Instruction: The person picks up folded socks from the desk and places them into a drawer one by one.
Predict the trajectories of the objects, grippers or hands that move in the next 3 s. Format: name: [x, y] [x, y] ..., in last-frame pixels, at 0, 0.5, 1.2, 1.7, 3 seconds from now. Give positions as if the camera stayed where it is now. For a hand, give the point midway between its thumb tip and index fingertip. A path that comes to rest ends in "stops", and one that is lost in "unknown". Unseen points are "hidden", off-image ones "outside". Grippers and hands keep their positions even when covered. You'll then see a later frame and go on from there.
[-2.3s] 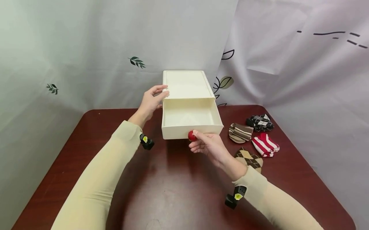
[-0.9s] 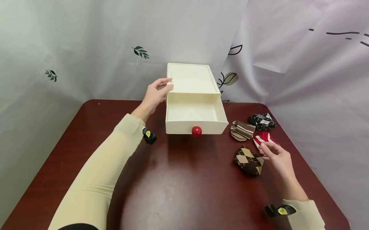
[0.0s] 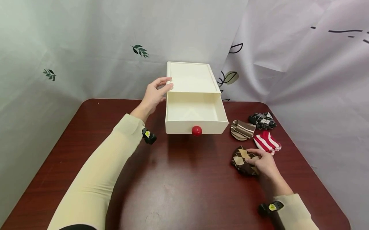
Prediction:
brown and tan argyle socks: [246, 161] [250, 153] [255, 123] [245, 105] [183, 105]
right hand: [246, 156] [252, 146] [260, 116] [248, 96] [184, 99]

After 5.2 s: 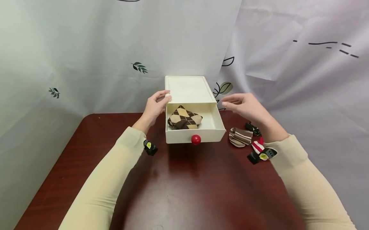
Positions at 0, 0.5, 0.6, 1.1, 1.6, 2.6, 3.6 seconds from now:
red and white striped socks: [259, 146] [259, 146] [259, 146] [259, 146] [259, 146] [259, 145] [245, 109]
right hand: [221, 102] [243, 108] [247, 110] [261, 119] [268, 136] [263, 147] [249, 107]

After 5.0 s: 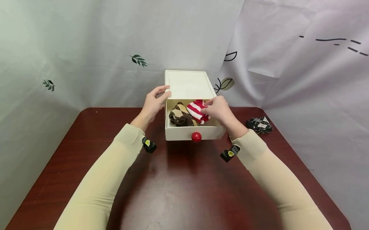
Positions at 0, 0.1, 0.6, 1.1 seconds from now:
right hand: [200, 109] [200, 108] [200, 105] [210, 102]

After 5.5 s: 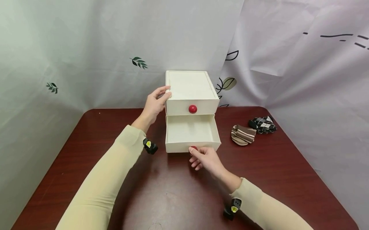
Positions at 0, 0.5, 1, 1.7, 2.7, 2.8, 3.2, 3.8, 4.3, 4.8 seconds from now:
brown striped socks: [243, 135] [243, 135] [243, 135] [242, 134] [241, 135] [241, 135] [240, 135] [240, 117] [225, 111] [192, 121]
right hand: [187, 155] [201, 153] [233, 136] [246, 128] [238, 131] [237, 131] [243, 129] [243, 110] [228, 102] [193, 113]

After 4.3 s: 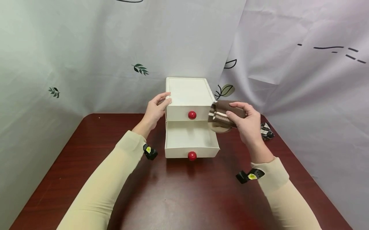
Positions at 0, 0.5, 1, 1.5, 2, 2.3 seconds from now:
brown striped socks: [224, 116] [192, 126] [183, 131] [180, 138] stops
right hand: [227, 108] [193, 118] [180, 125] [177, 135] [180, 134] [183, 137]

